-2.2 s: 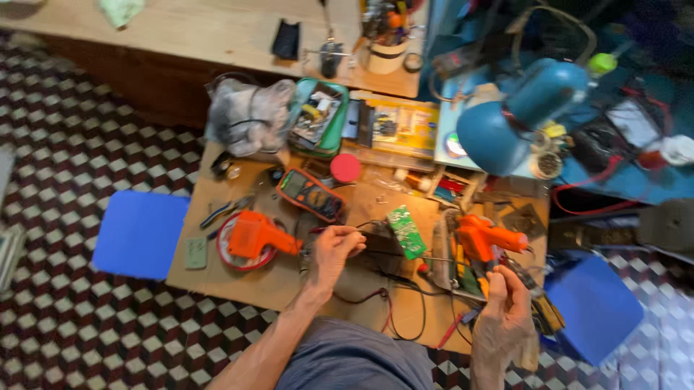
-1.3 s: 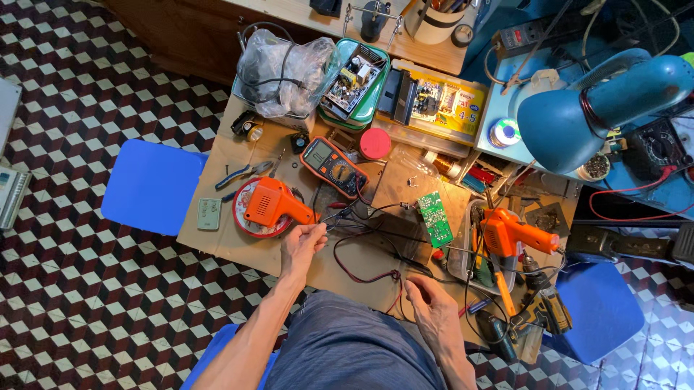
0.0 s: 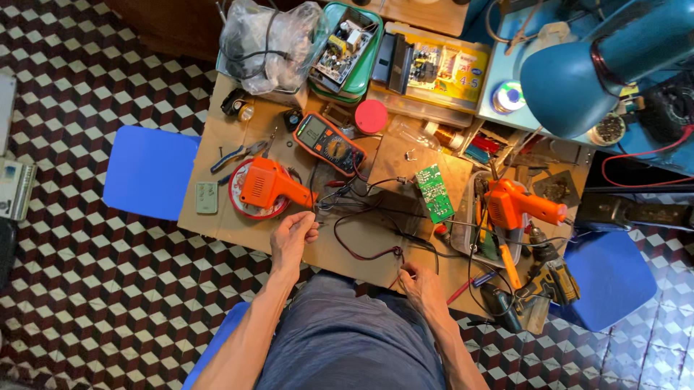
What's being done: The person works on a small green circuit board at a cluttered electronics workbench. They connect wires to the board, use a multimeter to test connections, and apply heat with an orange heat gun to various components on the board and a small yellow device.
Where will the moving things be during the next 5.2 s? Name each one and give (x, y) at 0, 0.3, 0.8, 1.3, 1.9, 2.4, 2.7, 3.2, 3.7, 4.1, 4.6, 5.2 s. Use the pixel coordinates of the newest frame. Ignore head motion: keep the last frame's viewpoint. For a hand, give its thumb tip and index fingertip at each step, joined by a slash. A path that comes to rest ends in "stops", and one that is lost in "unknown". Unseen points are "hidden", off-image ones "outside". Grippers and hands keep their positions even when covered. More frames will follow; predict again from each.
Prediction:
red multimeter probe: (458, 292) (458, 292) (458, 292) (458, 292) (471, 272) (520, 258) (479, 252) (425, 244) (418, 242) (413, 264) (403, 272) (401, 274)
black multimeter probe: (420, 242) (420, 242) (420, 242) (420, 242) (420, 242) (496, 269) (460, 262) (439, 248) (431, 245) (452, 254) (442, 256) (432, 252)
small electronic component with wire legs: hidden hidden hidden hidden hidden hidden hidden hidden hidden (416, 210) (423, 220) (423, 224)
left hand: (309, 216)/(309, 216) (284, 242)/(285, 242) (364, 273)/(361, 260) (379, 268)/(382, 265) (289, 283)/(291, 278) (369, 217)/(373, 214) (395, 207)/(403, 199) (407, 210)/(413, 202) (414, 218)/(410, 198) (421, 223)/(410, 192) (424, 232)/(421, 200) (422, 232)/(421, 202)
right hand: (402, 269)/(402, 269) (403, 266)/(405, 271) (393, 270)/(400, 267) (395, 285)/(403, 271) (466, 274)/(446, 262) (472, 264)/(459, 254) (441, 265)/(432, 257) (426, 251)/(408, 256) (419, 249)/(400, 257) (439, 253)/(438, 236) (447, 236)/(434, 225) (438, 237)/(426, 219)

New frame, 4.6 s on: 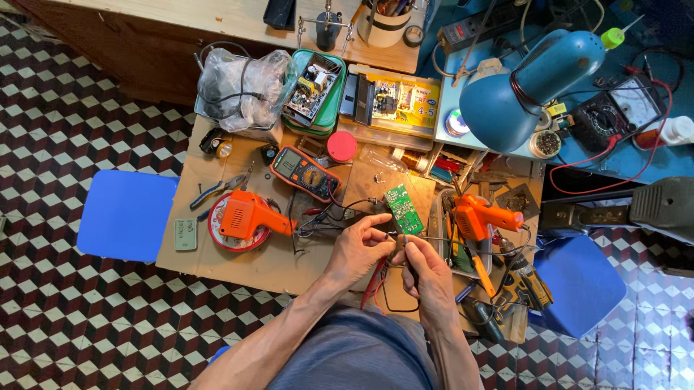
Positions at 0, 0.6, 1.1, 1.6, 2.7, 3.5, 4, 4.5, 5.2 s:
black multimeter probe: (412, 268) (403, 264) (400, 263) (399, 263) (410, 255) (421, 255) (417, 255) (411, 260) (408, 271)
small electronic component with wire legs: (391, 234) (392, 238) (389, 240) (387, 239) (395, 241) (398, 249) (396, 262) (393, 259) (388, 254)
left hand: (393, 245)/(389, 217) (390, 245)/(388, 218) (390, 246)/(388, 223) (389, 247)/(386, 225) (395, 254)/(391, 231) (384, 249)/(389, 251) (388, 261)/(390, 254) (387, 265)/(388, 261) (379, 254)/(377, 252)
right hand: (413, 246)/(401, 238) (405, 248)/(394, 233) (404, 250)/(393, 235) (403, 251)/(393, 236) (391, 247)/(395, 243) (407, 253)/(404, 248) (403, 255)/(401, 245) (401, 264)/(397, 250) (401, 270)/(400, 253)

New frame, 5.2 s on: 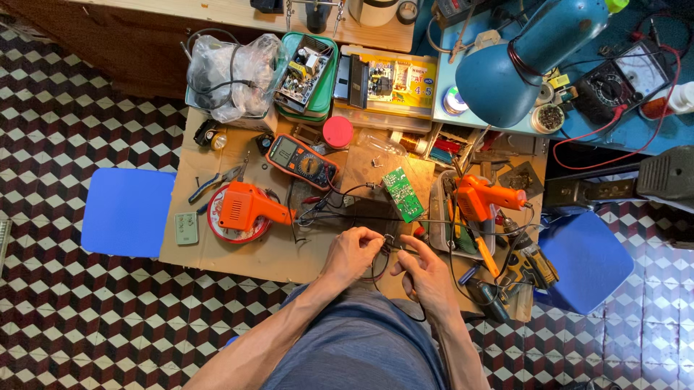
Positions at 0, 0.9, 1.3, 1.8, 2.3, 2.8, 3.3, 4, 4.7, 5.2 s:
red multimeter probe: hidden (328, 266) (328, 264) (327, 264) (326, 265) hidden hidden hidden hidden (369, 218)
black multimeter probe: (410, 256) (400, 254) (400, 254) (399, 254) (399, 255) (394, 264) (399, 242) (441, 236) (441, 212) (410, 238)
small electronic component with wire legs: (389, 239) (388, 240) (388, 240) (388, 242) (388, 243) (373, 228) (370, 227) hidden hidden (396, 196)
left hand: (380, 240)/(378, 238) (380, 239)/(379, 240) (379, 241)/(379, 241) (379, 241)/(379, 242) (379, 242)/(379, 242) (364, 230)/(363, 229) (359, 231)/(358, 229) (369, 172)/(364, 170) (372, 164)/(366, 159) (387, 193)/(385, 194)
right hand: (402, 255)/(401, 238) (397, 248)/(393, 240) (398, 248)/(392, 241) (397, 249)/(391, 243) (397, 250)/(390, 245) (390, 260)/(383, 261) (387, 241)/(388, 232) (427, 223)/(423, 225) (445, 180)/(439, 176) (408, 214)/(402, 198)

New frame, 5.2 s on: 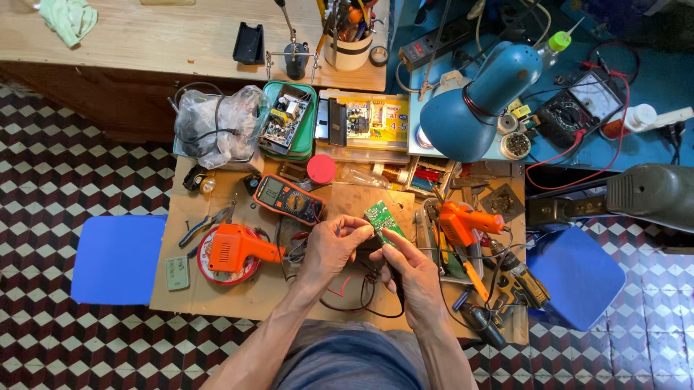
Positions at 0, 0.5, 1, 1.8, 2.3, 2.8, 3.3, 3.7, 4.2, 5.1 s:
red multimeter probe: (354, 253) (348, 274) (342, 296) hidden hidden hidden hidden hidden hidden hidden
black multimeter probe: (394, 270) (393, 280) (398, 280) (388, 282) (384, 282) (385, 283) (387, 287) (381, 281) (395, 267) (388, 267)
small electronic component with wire legs: (377, 231) (376, 244) (377, 254) (371, 265) (369, 267) (369, 268) (369, 270) (369, 263) (375, 259) (368, 265)
left hand: (368, 229)/(367, 230) (368, 240)/(368, 241) (345, 251)/(355, 257) (364, 264)/(368, 262) (358, 264)/(362, 263) (358, 264)/(362, 264) (357, 265)/(361, 265) (361, 262)/(368, 261) (365, 264)/(369, 260) (362, 269)/(362, 267)
right hand: (389, 248)/(383, 232) (387, 255)/(378, 242) (390, 261)/(383, 250) (386, 270)/(378, 263) (384, 272)/(378, 265) (384, 273)/(376, 266) (382, 274)/(375, 266) (374, 267)/(374, 264) (383, 261)/(382, 256) (375, 270)/(376, 254)

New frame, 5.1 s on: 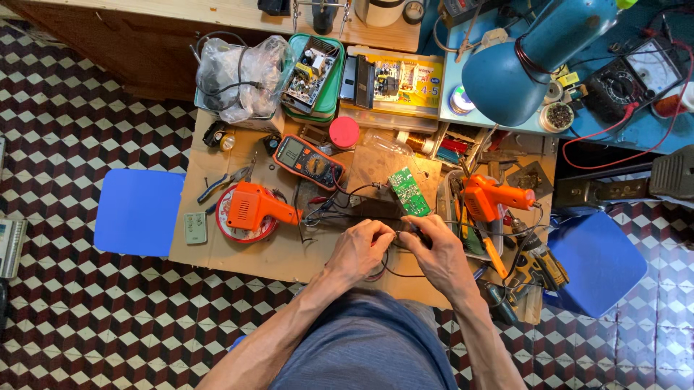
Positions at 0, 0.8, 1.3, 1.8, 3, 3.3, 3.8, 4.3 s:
red multimeter probe: hidden (329, 258) (327, 258) (325, 262) (323, 263) (324, 259) (325, 255) (355, 265)
black multimeter probe: (419, 235) (404, 251) (404, 251) (403, 252) (401, 254) (402, 256) (405, 252) (410, 262)
small electronic component with wire legs: (397, 232) (392, 231) (391, 234) (391, 237) (394, 242) (393, 246) (405, 245) hidden
left hand: (390, 236)/(389, 234) (383, 230)/(380, 229) (382, 235)/(379, 235) (381, 237)/(380, 237) (387, 245)/(385, 243) (388, 247)/(386, 245) (387, 245)/(388, 236) (407, 210)/(431, 194)
right hand: (405, 238)/(406, 221) (401, 242)/(394, 238) (403, 244)/(394, 240) (402, 247)/(394, 245) (397, 248)/(395, 247) (398, 251)/(395, 249) (412, 244)/(408, 247) (472, 237)/(466, 235)

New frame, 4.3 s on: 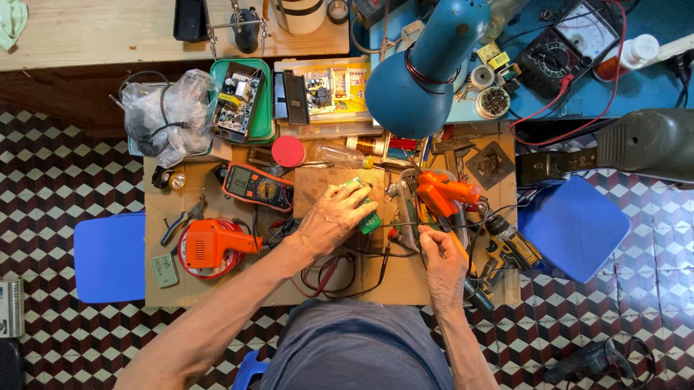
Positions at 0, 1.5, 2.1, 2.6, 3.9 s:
green circuit board: (361, 208) (342, 195) (338, 199) stops
left hand: (355, 221)/(374, 202) (328, 186)/(340, 187) (324, 190)/(339, 191) (330, 192)/(344, 195) (339, 197)/(350, 206)
right hand: (426, 237)/(421, 235) (385, 210)/(377, 210) (390, 215)/(385, 212) (385, 213)/(380, 209) (369, 221)/(368, 216)

